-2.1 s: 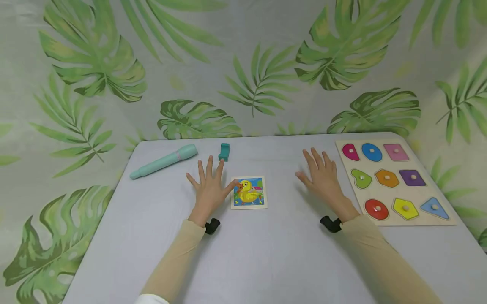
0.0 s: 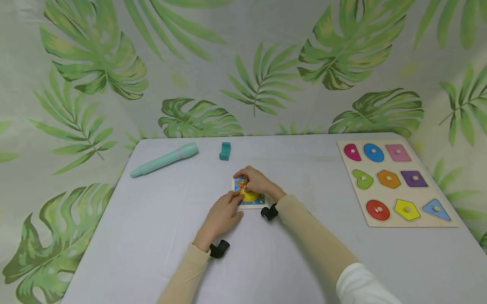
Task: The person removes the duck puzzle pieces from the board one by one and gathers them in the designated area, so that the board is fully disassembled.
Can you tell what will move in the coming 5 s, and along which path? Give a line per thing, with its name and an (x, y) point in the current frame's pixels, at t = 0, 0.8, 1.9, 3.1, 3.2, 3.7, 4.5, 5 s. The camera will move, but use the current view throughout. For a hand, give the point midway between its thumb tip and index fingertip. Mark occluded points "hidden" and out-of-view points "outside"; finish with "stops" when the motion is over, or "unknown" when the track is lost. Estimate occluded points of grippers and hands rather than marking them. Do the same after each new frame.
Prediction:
blue puzzle piece with orange beak: (238, 182) (264, 174) (277, 177) stops
duck head puzzle piece: (247, 183) (247, 183) (247, 183) (247, 182) (247, 181) (278, 177) (288, 178) (291, 178)
right hand: (244, 182) (268, 171) (279, 173) (252, 181) (251, 179) (280, 173) (291, 174) (261, 186)

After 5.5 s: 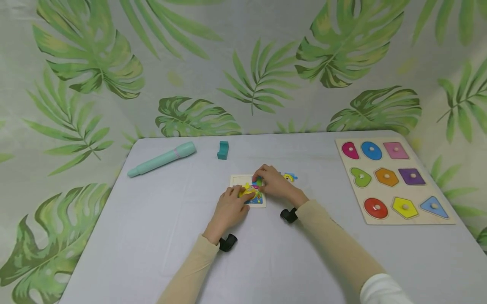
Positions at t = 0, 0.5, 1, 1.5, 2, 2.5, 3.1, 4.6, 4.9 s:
blue and green corner puzzle piece: (258, 182) (260, 179) (300, 177) stops
duck tail puzzle piece with pink patch: (258, 190) (258, 190) (258, 190) (258, 190) (258, 190) (258, 189) (260, 189) hidden (303, 189)
right hand: (259, 184) (262, 176) (302, 173) (304, 174) (276, 179) (262, 188) (264, 183) (278, 186) (257, 187)

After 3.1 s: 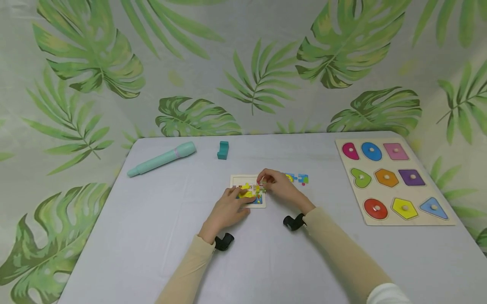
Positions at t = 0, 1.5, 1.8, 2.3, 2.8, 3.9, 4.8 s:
duck tail puzzle piece with pink patch: (259, 189) hidden (304, 189) stops
yellow duck body puzzle piece: (247, 190) (247, 190) (247, 190) (247, 189) (247, 187) (289, 190) (290, 192)
left hand: (256, 203) (253, 205) (253, 205) (253, 205) (253, 205) (253, 205) (242, 208)
right hand: (264, 183) (277, 187) (256, 187) (252, 185) (252, 183) (292, 185) (247, 187)

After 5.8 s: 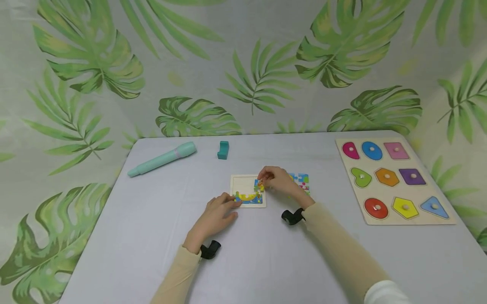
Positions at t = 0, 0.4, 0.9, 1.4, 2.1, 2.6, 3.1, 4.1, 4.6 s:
blue and yellow duck chest puzzle piece: (259, 186) (277, 186) (275, 188) hidden hidden hidden (276, 189) stops
blue corner puzzle piece with water plants: (259, 199) (259, 199) (259, 199) (259, 199) (258, 198) (264, 196) (301, 204) (305, 206) (307, 206)
right hand: (264, 182) (281, 182) (279, 184) (264, 191) (259, 193) (268, 191) (303, 196) (283, 198) (253, 197)

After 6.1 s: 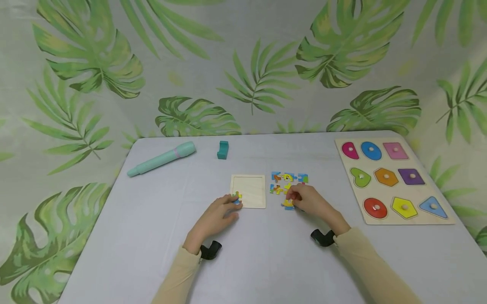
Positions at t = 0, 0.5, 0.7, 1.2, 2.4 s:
blue corner puzzle piece with lily pad: (237, 199) (237, 199) (237, 199) (237, 198) (277, 202)
right hand: (293, 200) (264, 196) (251, 195) (242, 195) (280, 195)

